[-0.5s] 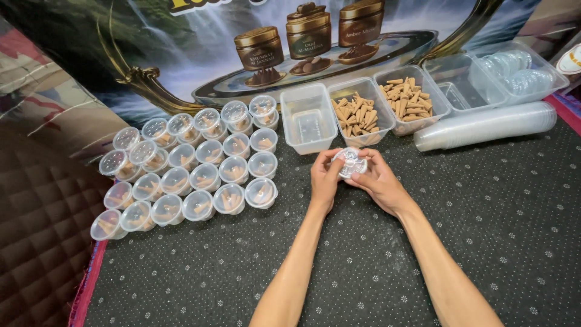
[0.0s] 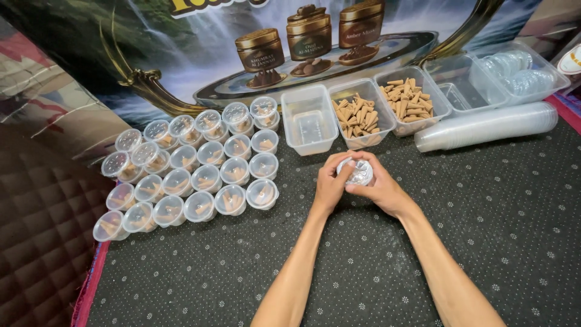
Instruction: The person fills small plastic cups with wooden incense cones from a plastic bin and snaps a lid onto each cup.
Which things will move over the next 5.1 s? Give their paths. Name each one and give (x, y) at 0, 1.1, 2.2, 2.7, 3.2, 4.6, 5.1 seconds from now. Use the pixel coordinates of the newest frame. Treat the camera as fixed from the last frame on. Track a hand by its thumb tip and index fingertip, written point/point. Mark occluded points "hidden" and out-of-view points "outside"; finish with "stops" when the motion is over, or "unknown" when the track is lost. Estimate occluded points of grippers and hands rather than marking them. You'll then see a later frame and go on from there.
left hand: (355, 163)/(357, 155) (348, 159)/(353, 152) (354, 163)/(357, 151) (357, 171)/(359, 153) (346, 158)/(345, 149) (350, 161)/(347, 151) (351, 161)/(356, 152)
right hand: (345, 190)/(352, 156) (349, 182)/(357, 157) (348, 185)/(356, 157) (346, 189)/(353, 154) (349, 175)/(357, 155) (357, 171)/(360, 152) (348, 181)/(355, 154)

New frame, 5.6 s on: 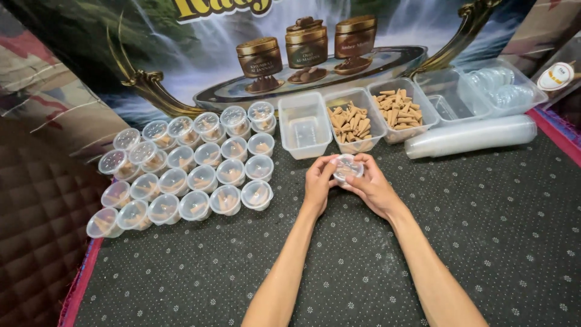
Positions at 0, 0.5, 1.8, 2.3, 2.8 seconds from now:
small clear lidded cup of incense cones: (347, 170) (350, 172) (174, 158) (164, 149) (158, 149)
left hand: (336, 160)/(339, 155) (343, 166)/(348, 157) (170, 169)/(164, 159) (168, 171)/(161, 160) (172, 166)/(173, 157)
right hand: (342, 177)/(352, 158) (339, 186)/(349, 157) (185, 168)/(186, 151) (176, 161)/(177, 146) (188, 158)/(184, 142)

